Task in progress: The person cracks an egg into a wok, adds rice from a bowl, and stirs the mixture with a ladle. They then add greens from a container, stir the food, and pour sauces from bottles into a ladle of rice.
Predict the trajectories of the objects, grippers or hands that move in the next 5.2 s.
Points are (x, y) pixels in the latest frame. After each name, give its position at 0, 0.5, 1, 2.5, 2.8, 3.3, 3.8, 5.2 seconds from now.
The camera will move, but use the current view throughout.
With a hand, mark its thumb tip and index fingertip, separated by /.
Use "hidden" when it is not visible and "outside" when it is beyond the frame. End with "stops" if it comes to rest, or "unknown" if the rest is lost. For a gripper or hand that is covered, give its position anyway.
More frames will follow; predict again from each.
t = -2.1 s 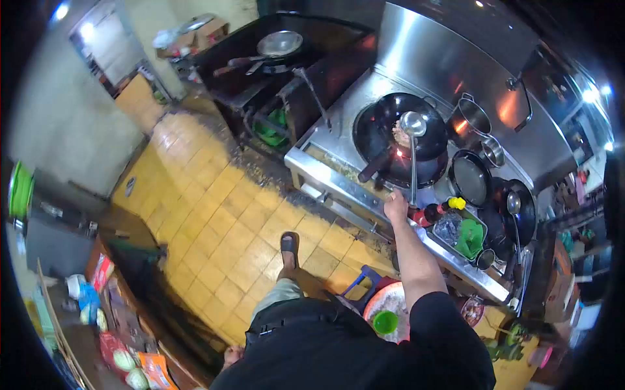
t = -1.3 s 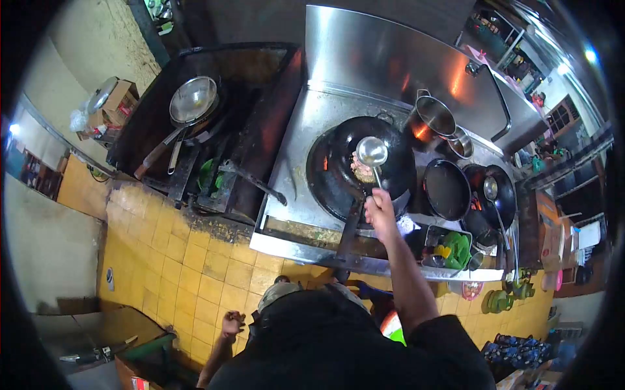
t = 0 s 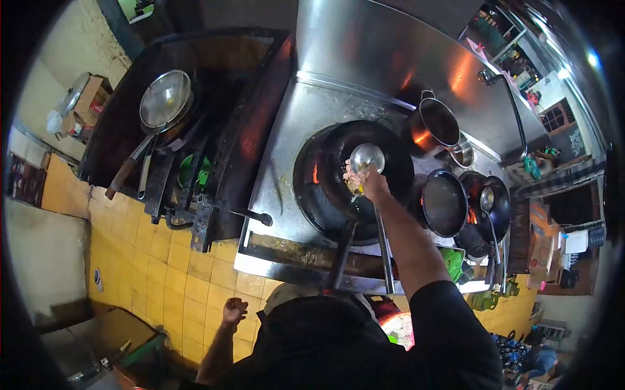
brown egg: (362, 176) (398, 177) (416, 360) hidden hidden hidden hidden hidden
brown egg: (236, 310) hidden hidden (357, 306) (350, 273) (363, 265) (361, 181) hidden
left hand: (246, 303)/(242, 299) (256, 290)/(253, 286) (288, 277)/(286, 271) (312, 299)/(315, 293) (228, 287)/(228, 285) (242, 293)/(244, 292) (268, 316)/(269, 316) (277, 269)/(276, 274)
right hand: (360, 172)/(367, 168) (413, 159)/(407, 165) (423, 359)/(420, 356) (354, 301)/(364, 294) (349, 268)/(353, 261) (372, 249)/(368, 246) (356, 177)/(365, 172) (441, 322)/(438, 317)

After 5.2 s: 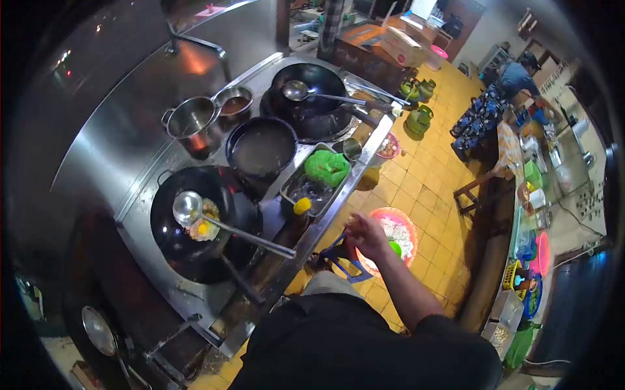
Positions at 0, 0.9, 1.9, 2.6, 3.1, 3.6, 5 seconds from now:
left hand: (251, 324)/(257, 327) (284, 332)/(285, 335) (151, 361)/(138, 358) stops
right hand: (360, 214)/(354, 215) (279, 243)/(273, 233) (252, 258)/(242, 239) (264, 245)/(244, 227) (268, 256)/(248, 238) (268, 244)/(246, 228) (258, 277)/(235, 256)

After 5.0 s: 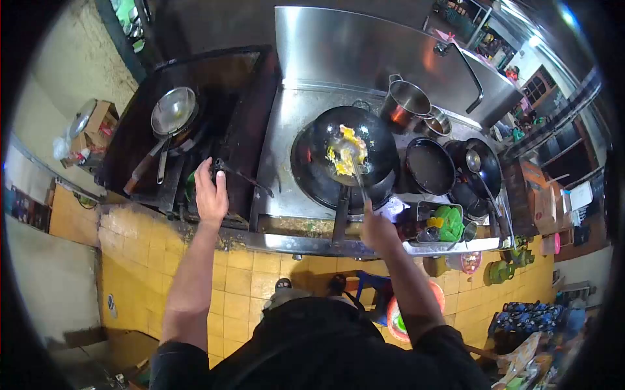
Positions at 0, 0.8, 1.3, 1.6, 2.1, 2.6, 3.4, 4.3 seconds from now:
small green plastic bowl: (402, 323) (402, 323) (402, 323) (402, 323) (402, 323) (402, 323) (411, 297) (414, 317)
left hand: (219, 171)/(209, 157) (221, 169)/(209, 157) (219, 172)/(210, 157) (221, 174)/(214, 157) (227, 177)/(221, 160) (389, 271)/(389, 270) (393, 301)/(390, 287) (425, 309)/(432, 305)
right hand: (373, 227)/(375, 199) (390, 223)/(391, 198) (378, 216)/(382, 192) (366, 214)/(373, 196) (359, 227)/(365, 218) (405, 312)/(408, 311) (413, 302)/(424, 294) (419, 318)/(422, 311)

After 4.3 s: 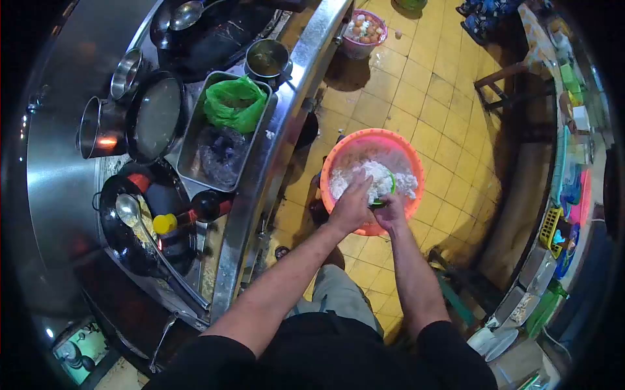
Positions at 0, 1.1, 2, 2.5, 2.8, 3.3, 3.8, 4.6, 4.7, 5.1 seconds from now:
small green plastic bowl: (381, 189) (119, 252) (361, 199) (359, 202) (379, 181) (362, 195) (247, 222) (406, 169) (399, 168) (359, 191)
left hand: (367, 195)/(369, 175) (107, 283)/(110, 268) (350, 225)/(342, 216) (341, 215)/(326, 207) (331, 203)/(318, 184) (335, 202)/(325, 182) (160, 330)/(138, 285) (334, 217)/(313, 198) (341, 207)/(323, 191) (338, 209)/(321, 194)
right hand: (381, 196)/(378, 177) (127, 276)/(102, 259) (365, 206)/(372, 181) (360, 202)/(353, 181) (373, 192)/(375, 170) (362, 201)/(359, 179) (200, 299)/(189, 243) (392, 187)/(410, 161) (388, 182)/(402, 156) (354, 194)/(365, 173)

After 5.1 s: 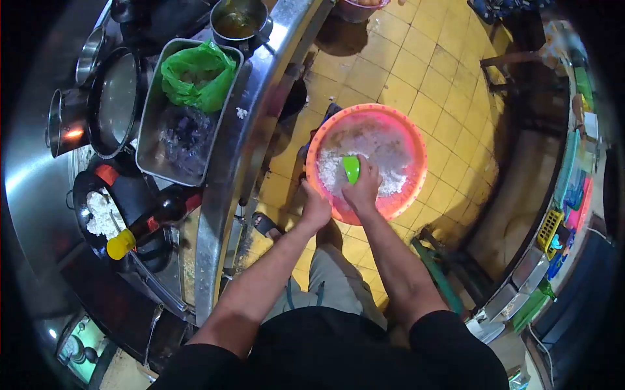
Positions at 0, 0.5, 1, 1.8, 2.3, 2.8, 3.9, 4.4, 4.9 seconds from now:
small green plastic bowl: (351, 169) (357, 177) (335, 163) (206, 175) (256, 176) (348, 154) stops
left hand: (327, 197)/(307, 177) (323, 193)/(301, 166) (322, 187)/(302, 156) (117, 345)/(100, 309) (201, 339)/(208, 329) (158, 321)/(166, 307) (157, 293)/(163, 289) (157, 303)/(162, 303) (158, 349)/(164, 351)
right hand: (346, 178)/(359, 155) (359, 182)/(351, 157) (337, 174)/(339, 146) (129, 344)/(88, 305) (170, 330)/(129, 328) (153, 289)/(153, 265) (137, 295)/(116, 282) (159, 309)/(137, 304) (180, 378)/(150, 360)

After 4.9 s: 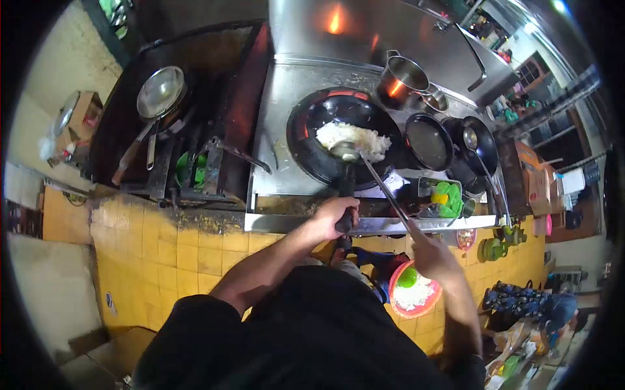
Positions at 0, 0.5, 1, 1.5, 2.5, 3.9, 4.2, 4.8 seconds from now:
long steel ladle: (373, 174) (373, 174) (411, 130) (380, 83) (392, 74) (379, 83) (360, 157) (371, 166)
left hand: (355, 206)/(353, 213) (351, 209)/(349, 215) (348, 197)/(349, 198) (332, 208)/(330, 204) (337, 206)/(333, 202) (339, 189)/(344, 194) (349, 197)/(349, 199) (349, 210)/(348, 212)
right hand: (417, 247)/(412, 220) (407, 231)/(407, 202) (474, 148)/(460, 146) (389, 53)/(388, 59) (396, 44)/(400, 52) (390, 49)/(389, 54) (357, 212)/(366, 202) (361, 221)/(368, 213)

